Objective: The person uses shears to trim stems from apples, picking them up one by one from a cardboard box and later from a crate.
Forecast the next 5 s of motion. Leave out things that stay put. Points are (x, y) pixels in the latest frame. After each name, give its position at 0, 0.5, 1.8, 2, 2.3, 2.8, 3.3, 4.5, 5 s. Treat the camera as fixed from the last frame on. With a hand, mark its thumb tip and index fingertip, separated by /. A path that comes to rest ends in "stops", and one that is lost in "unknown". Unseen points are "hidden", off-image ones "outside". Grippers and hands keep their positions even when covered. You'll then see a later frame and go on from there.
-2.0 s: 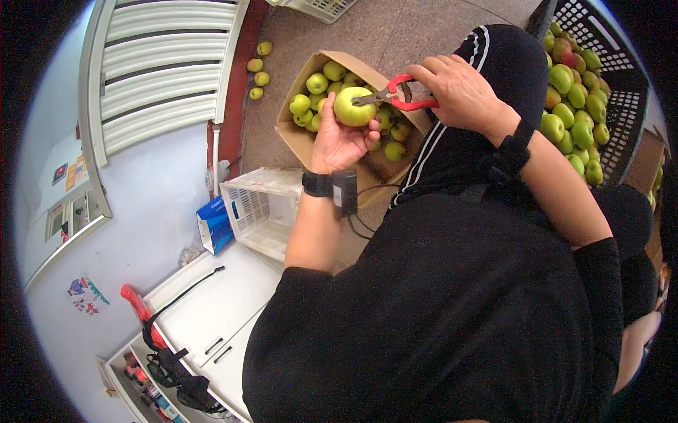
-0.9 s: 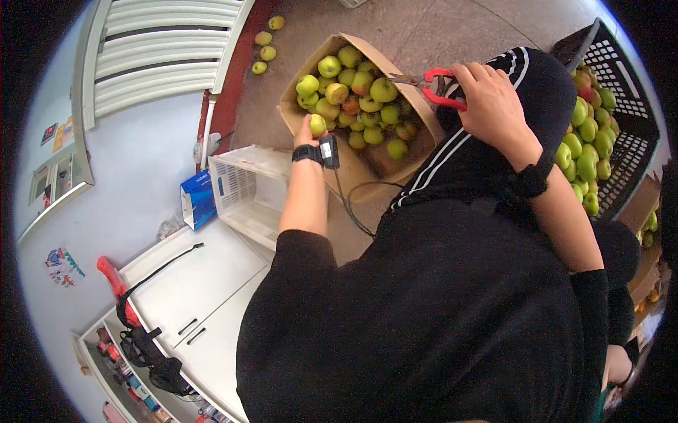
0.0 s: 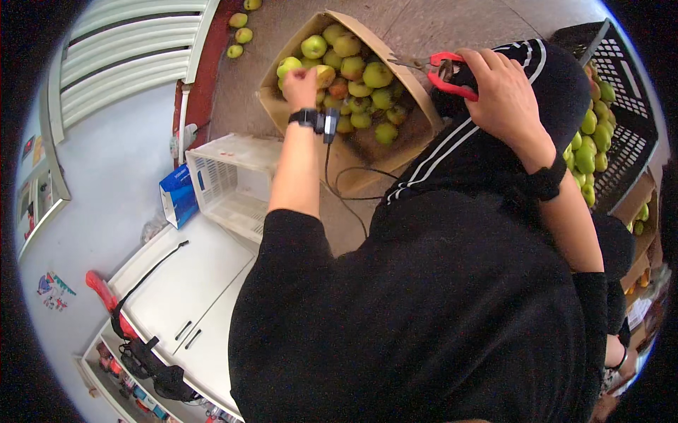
red-handled shears: (436, 70) (426, 75) (428, 78) (431, 78) (430, 83) (429, 85) (418, 86) (428, 84) (429, 84)
green apple: hidden hidden (349, 112) (362, 113) (366, 114) (355, 96) (354, 90) hidden hidden
left hand: (315, 66)/(306, 69) (333, 136)/(332, 136) (373, 119)/(359, 95) (378, 111)/(357, 89) (379, 111)/(369, 110) (382, 93)/(367, 94) (349, 133)/(331, 121) (322, 101)/(353, 88) (310, 102)/(358, 95)
right hand: (473, 83)/(465, 52) (468, 88)/(454, 49) (469, 89)/(457, 56) (472, 92)/(463, 60) (472, 98)/(461, 62) (470, 98)/(458, 60) (463, 97)/(445, 58) (472, 97)/(462, 62) (474, 98)/(465, 63)

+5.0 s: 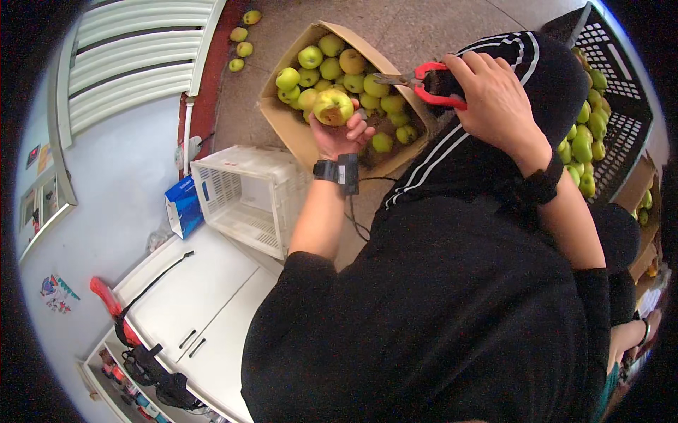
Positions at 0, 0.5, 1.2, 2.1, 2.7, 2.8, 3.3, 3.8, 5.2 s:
yellow-green apple with brown blemish: (333, 107) (353, 89) (355, 88) (323, 119) (322, 83) (319, 83) (344, 123) hidden hidden
left hand: (310, 106)/(355, 98) (319, 84)/(380, 86) (321, 72)/(384, 89) (306, 109)/(331, 113) (312, 68)/(326, 74) (309, 70)/(323, 76) (342, 108)/(345, 116) (368, 126)/(356, 126) (378, 100)/(343, 69)

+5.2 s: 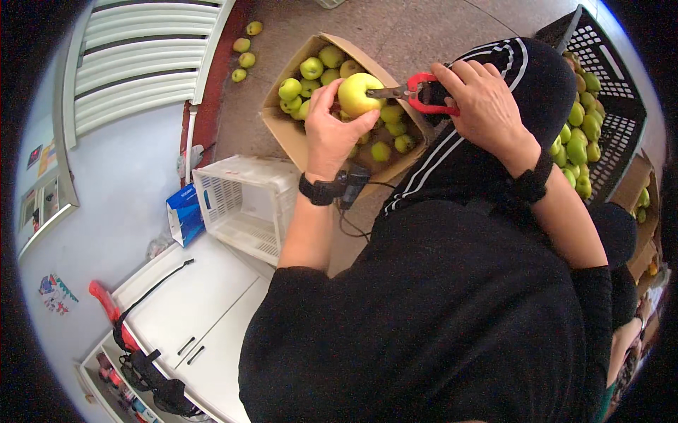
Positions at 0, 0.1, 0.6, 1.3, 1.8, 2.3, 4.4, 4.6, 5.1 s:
yellow-green apple: (360, 94) (362, 95) (370, 117) (337, 107) (330, 101) stops
green apple with red tinge: (381, 151) (381, 151) (381, 151) (381, 151) (381, 151) (381, 151) (381, 139) (378, 125) (364, 105)
left hand: (375, 109)/(342, 80) (374, 110)/(343, 79) (379, 124)/(365, 106) (332, 94)/(338, 102) (317, 129)/(317, 131) (320, 139)/(320, 139) (385, 155)/(382, 147) (386, 139)/(374, 119) (388, 124)/(368, 94)
right hand: (456, 97)/(438, 64) (455, 97)/(437, 67) (448, 98)/(439, 80) (460, 95)/(447, 66) (461, 98)/(442, 61) (459, 96)/(443, 65) (450, 99)/(432, 63) (455, 99)/(441, 69) (458, 105)/(433, 70)

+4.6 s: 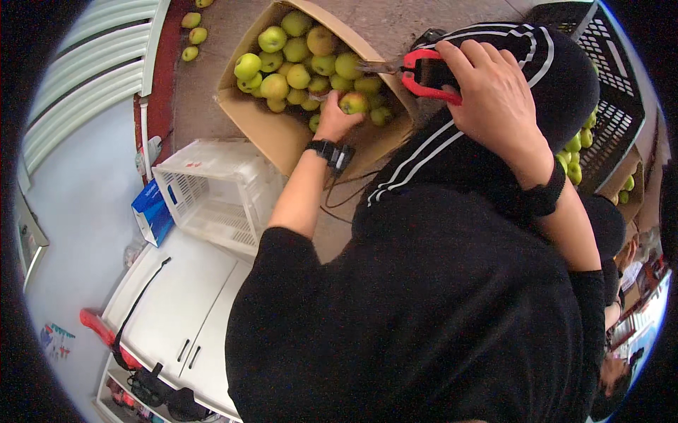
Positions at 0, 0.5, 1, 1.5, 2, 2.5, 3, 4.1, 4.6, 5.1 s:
red-handled shears: (408, 71) (404, 84) (403, 84) (414, 69) (410, 72) (394, 66) (633, 182) (645, 112) (649, 120) hidden
green apple with red tinge: (354, 104) (352, 121) (359, 143) (355, 121) hidden hidden hidden hidden hidden hidden
left hand: (360, 112)/(345, 89) (370, 107)/(344, 72) (369, 108)/(342, 68) (365, 113)/(341, 100) (359, 114)/(344, 112) (325, 81)/(318, 78) (473, 13)/(461, 45) unknown
right hand: (457, 84)/(445, 48) (460, 91)/(433, 49) (456, 90)/(439, 62) (458, 77)/(450, 45) (459, 85)/(445, 46) (446, 93)/(445, 46) (623, 177)/(637, 173) (635, 117)/(641, 115) (630, 120)/(641, 114) unknown

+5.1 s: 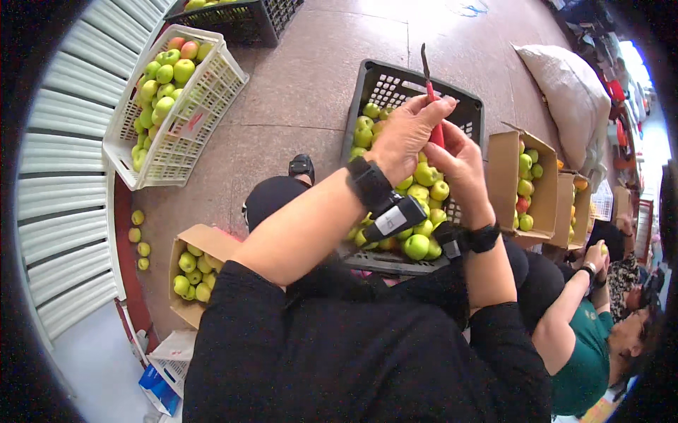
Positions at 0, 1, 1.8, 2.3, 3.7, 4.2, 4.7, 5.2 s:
red-handled shears: (431, 95) (377, 66) (375, 61) (374, 59) (374, 59) (374, 59) (396, 69) (426, 85)
large green apple with red blush: hidden hidden (439, 193) (440, 172) (448, 145) (445, 142) (390, 41) (371, 31)
left hand: (448, 97)/(447, 103) (411, 84)/(413, 86) (428, 51)/(432, 54) (442, 111)/(438, 105) (450, 162)/(453, 127) (446, 162)/(443, 129) (415, 46)/(364, 23) (400, 36)/(343, 19)
right hand: (423, 143)/(425, 118) (390, 55)/(380, 68) (423, 207)/(435, 199) (442, 158)/(433, 163) (459, 150)/(447, 147) (453, 141)/(439, 156) (367, 70)/(373, 62) (374, 40)/(380, 35)

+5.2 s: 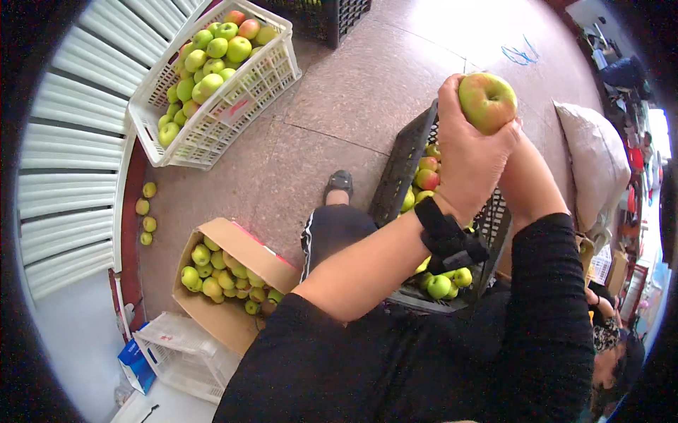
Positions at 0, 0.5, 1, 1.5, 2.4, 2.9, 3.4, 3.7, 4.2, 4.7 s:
red-handled shears: (502, 157) (532, 196) (500, 231) (537, 206) (528, 219) (524, 217) (528, 219) (528, 220) (526, 219) (522, 220)
large green apple with red blush: (487, 103) (525, 227) (520, 197) (491, 182) (492, 181) (491, 180) (496, 177) (495, 179) (494, 176) (489, 180)
left hand: (511, 118)/(465, 77) (526, 241)/(534, 214) (526, 215)/(523, 192) (497, 204)/(496, 156) (487, 203)/(501, 156) (489, 201)/(497, 156) (492, 198)/(501, 152) (491, 201)/(502, 156) (491, 197)/(498, 154) (484, 200)/(496, 158)
right hand: (449, 81)/(455, 77) (515, 222)/(501, 220) (486, 235)/(507, 205) (527, 218)/(547, 197) (526, 228)/(540, 204) (518, 228)/(533, 206) (524, 230)/(538, 205) (527, 230)/(539, 205) (519, 228)/(535, 205) (518, 230)/(532, 206)

